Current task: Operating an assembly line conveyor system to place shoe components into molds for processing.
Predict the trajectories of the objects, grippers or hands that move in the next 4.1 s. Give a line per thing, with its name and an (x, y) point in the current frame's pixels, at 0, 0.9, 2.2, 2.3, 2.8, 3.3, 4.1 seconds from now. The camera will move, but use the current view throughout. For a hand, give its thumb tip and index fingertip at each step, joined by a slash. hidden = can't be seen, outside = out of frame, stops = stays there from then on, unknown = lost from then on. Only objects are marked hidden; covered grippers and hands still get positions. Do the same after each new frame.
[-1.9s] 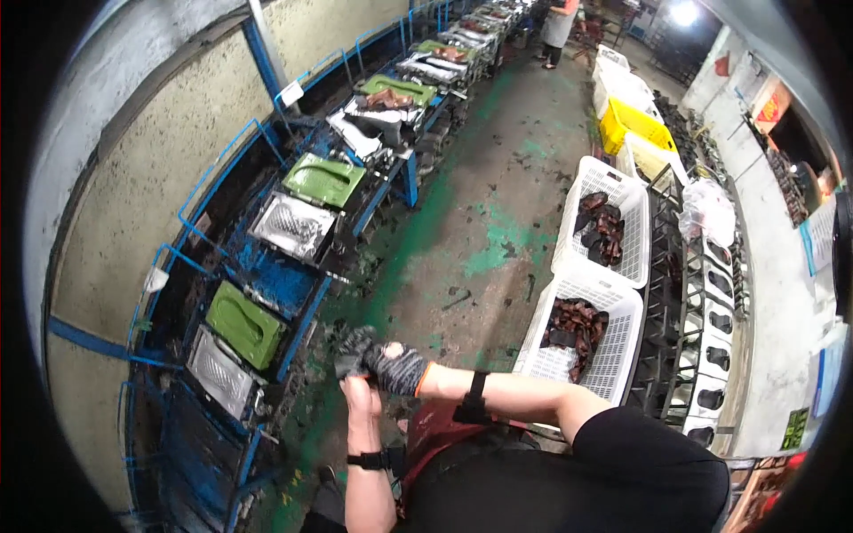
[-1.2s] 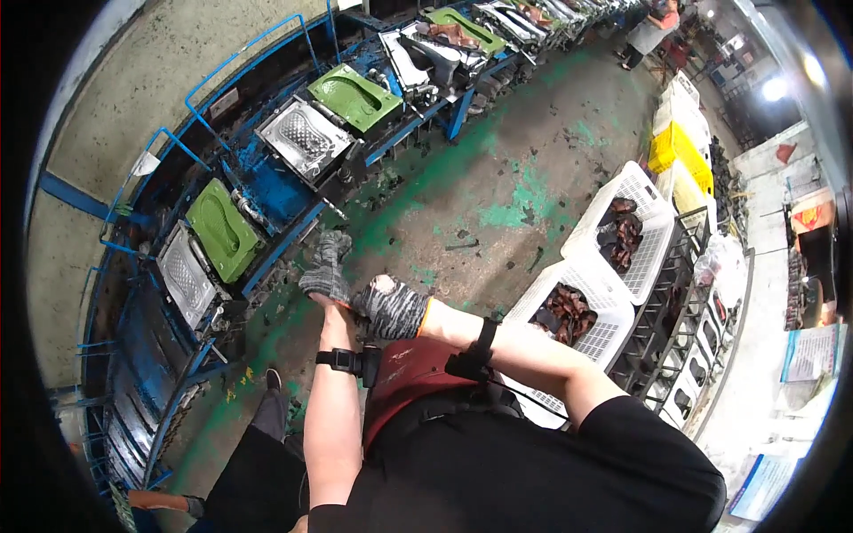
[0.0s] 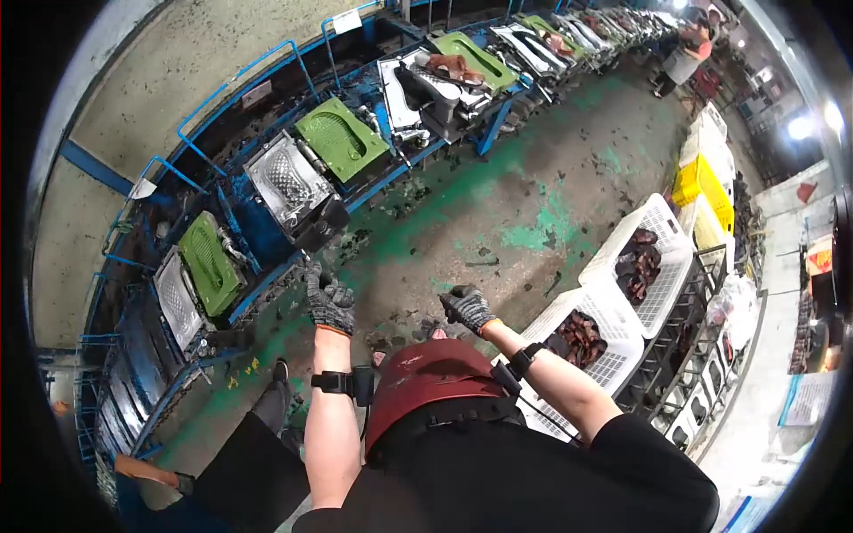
left hand: (312, 267)/(322, 278) (406, 315)/(410, 324) unknown
right hand: (440, 296)/(444, 304) (494, 310)/(498, 309) (546, 282)/(544, 283) (549, 280)/(549, 282) (560, 269)/(558, 271) (562, 252)/(560, 256) (585, 246)/(585, 249)

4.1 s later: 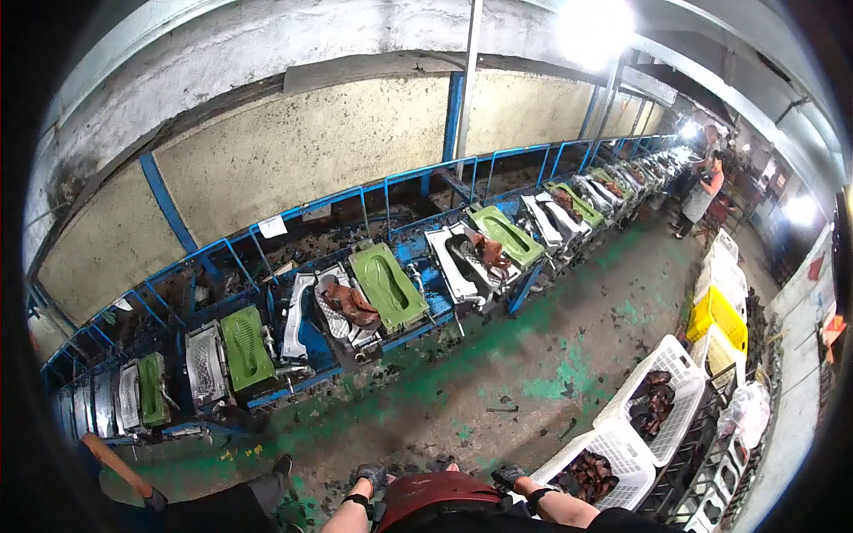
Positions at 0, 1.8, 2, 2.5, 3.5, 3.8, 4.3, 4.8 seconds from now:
left hand: (388, 480)/(382, 477) (449, 435)/(442, 433) (458, 425)/(449, 423) (480, 392)/(473, 381) (351, 348)/(350, 349) (631, 256)/(623, 258) (566, 273)/(557, 274) (468, 369)/(450, 375)
right hand: (492, 476)/(496, 476) (547, 432)/(550, 431) (562, 428)/(560, 423) (561, 390)/(564, 393) (694, 259)/(699, 266) (632, 251)/(635, 250) (657, 255)/(657, 255) (639, 288)/(643, 290)

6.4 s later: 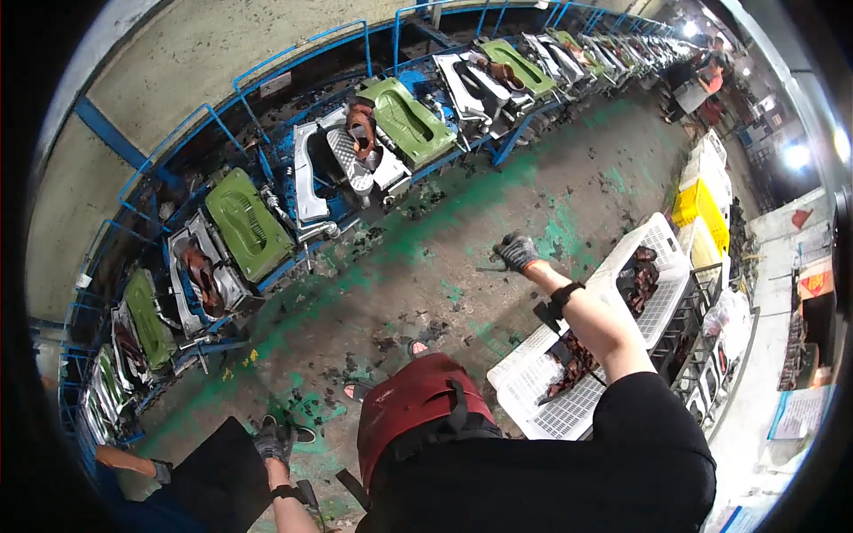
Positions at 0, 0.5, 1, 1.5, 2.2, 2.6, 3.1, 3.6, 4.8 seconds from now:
left hand: (292, 430)/(280, 427) (265, 412)/(267, 408) (289, 423)/(291, 422) (296, 411)/(303, 416) (310, 423)/(314, 428) (330, 424)/(329, 432) (347, 423)/(350, 427) (372, 420)/(374, 422) (369, 373)/(377, 369)
right hand: (497, 251)/(504, 251) (395, 309)/(404, 316) (347, 332)/(361, 326) (422, 329)/(430, 334) (427, 337)/(436, 344) (444, 341)/(451, 348) (495, 326)/(500, 334) (520, 320)/(524, 328) (558, 197)/(559, 205)

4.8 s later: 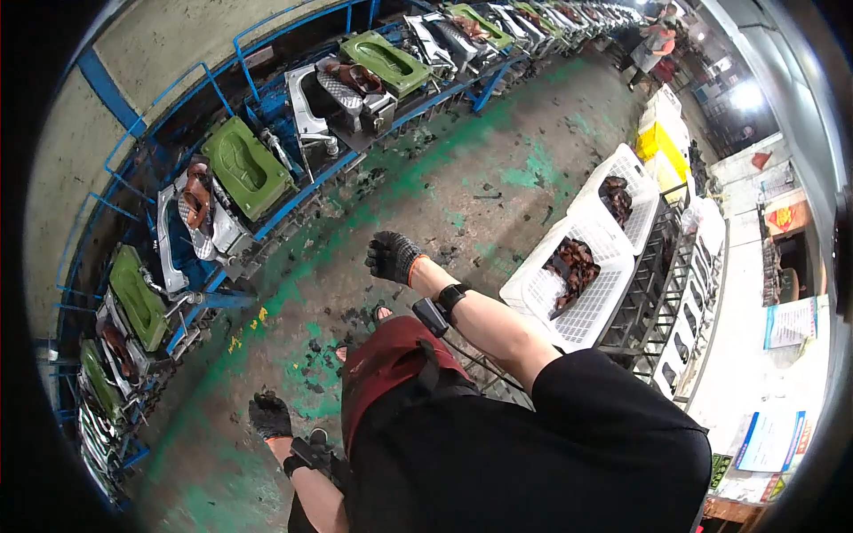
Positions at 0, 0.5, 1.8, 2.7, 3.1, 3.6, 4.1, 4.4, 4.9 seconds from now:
left hand: (254, 399)/(257, 396) (236, 363)/(244, 361) (320, 314)/(314, 310) (359, 317)/(347, 322) (382, 312)/(371, 322) (401, 297)/(391, 305) (429, 289)/(423, 301) (445, 308)/(435, 310) (459, 275)/(448, 274)
right hand: (376, 234)/(375, 244) (367, 208)/(368, 217) (431, 201)/(434, 204) (472, 188)/(476, 191) (481, 175)/(485, 177) (497, 167)/(501, 172) (494, 158)/(496, 165) (505, 158)/(506, 163) (524, 160)/(524, 162)

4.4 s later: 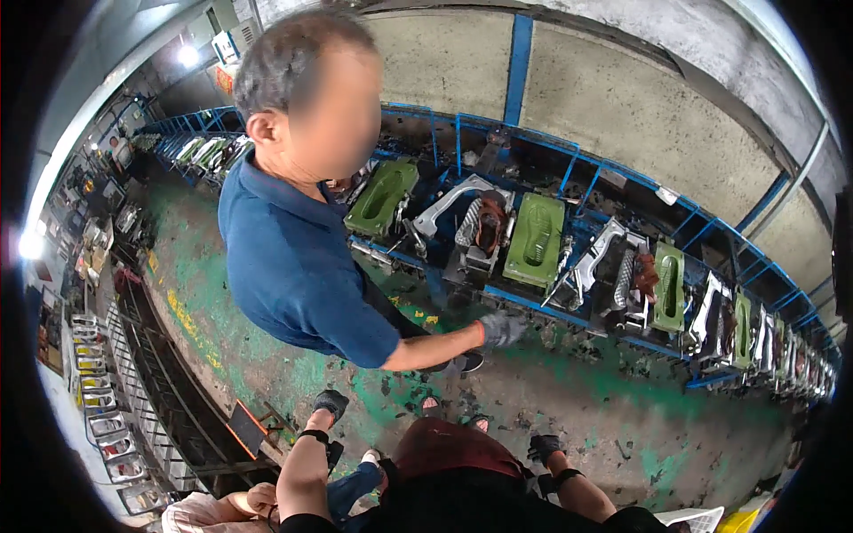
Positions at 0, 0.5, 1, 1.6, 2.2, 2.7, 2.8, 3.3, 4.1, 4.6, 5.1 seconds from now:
left hand: (341, 406)/(341, 401) (366, 412)/(368, 405) (367, 420)/(368, 411) (343, 404)/(346, 403) (349, 395)/(348, 391) (361, 406)/(362, 400) (368, 409)/(369, 404) (375, 416)/(379, 410) (395, 407)/(400, 411) (409, 414)/(412, 418) (420, 429)/(419, 429)
right hand: (533, 437)/(529, 441) (540, 457)/(541, 459) (552, 439)/(543, 445) (504, 434)/(502, 442) (517, 430)/(511, 434) (503, 449)/(499, 451) (508, 446)/(503, 449) (516, 445)/(512, 451) (536, 450)/(532, 456) (550, 460)/(546, 466) (565, 468)/(560, 475)

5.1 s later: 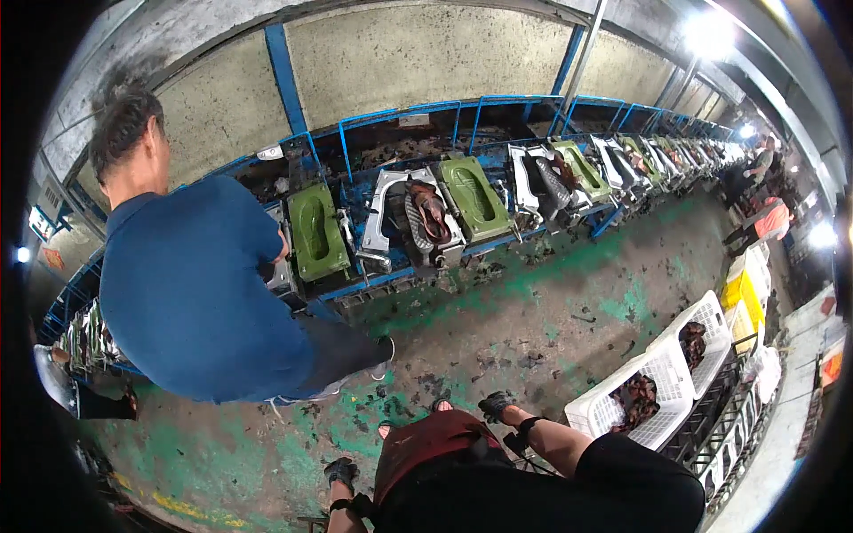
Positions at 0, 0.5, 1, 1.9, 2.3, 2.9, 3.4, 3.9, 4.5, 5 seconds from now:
left hand: (347, 459)/(348, 460) (362, 455)/(365, 457) (386, 455)/(391, 454) (398, 387)/(404, 382) (442, 353)/(452, 344) (463, 328)/(477, 311) (500, 303)/(511, 288) (571, 262)/(581, 266) (616, 260)/(604, 265) (601, 312)/(597, 316)
right hand: (478, 403)/(481, 410) (497, 402)/(501, 407) (524, 392)/(525, 397) (560, 300)/(559, 307) (582, 263)/(580, 268) (647, 202)/(648, 209) (630, 218)/(629, 223) (622, 269)/(623, 275) (639, 289)/(638, 286) (626, 305)/(623, 311)

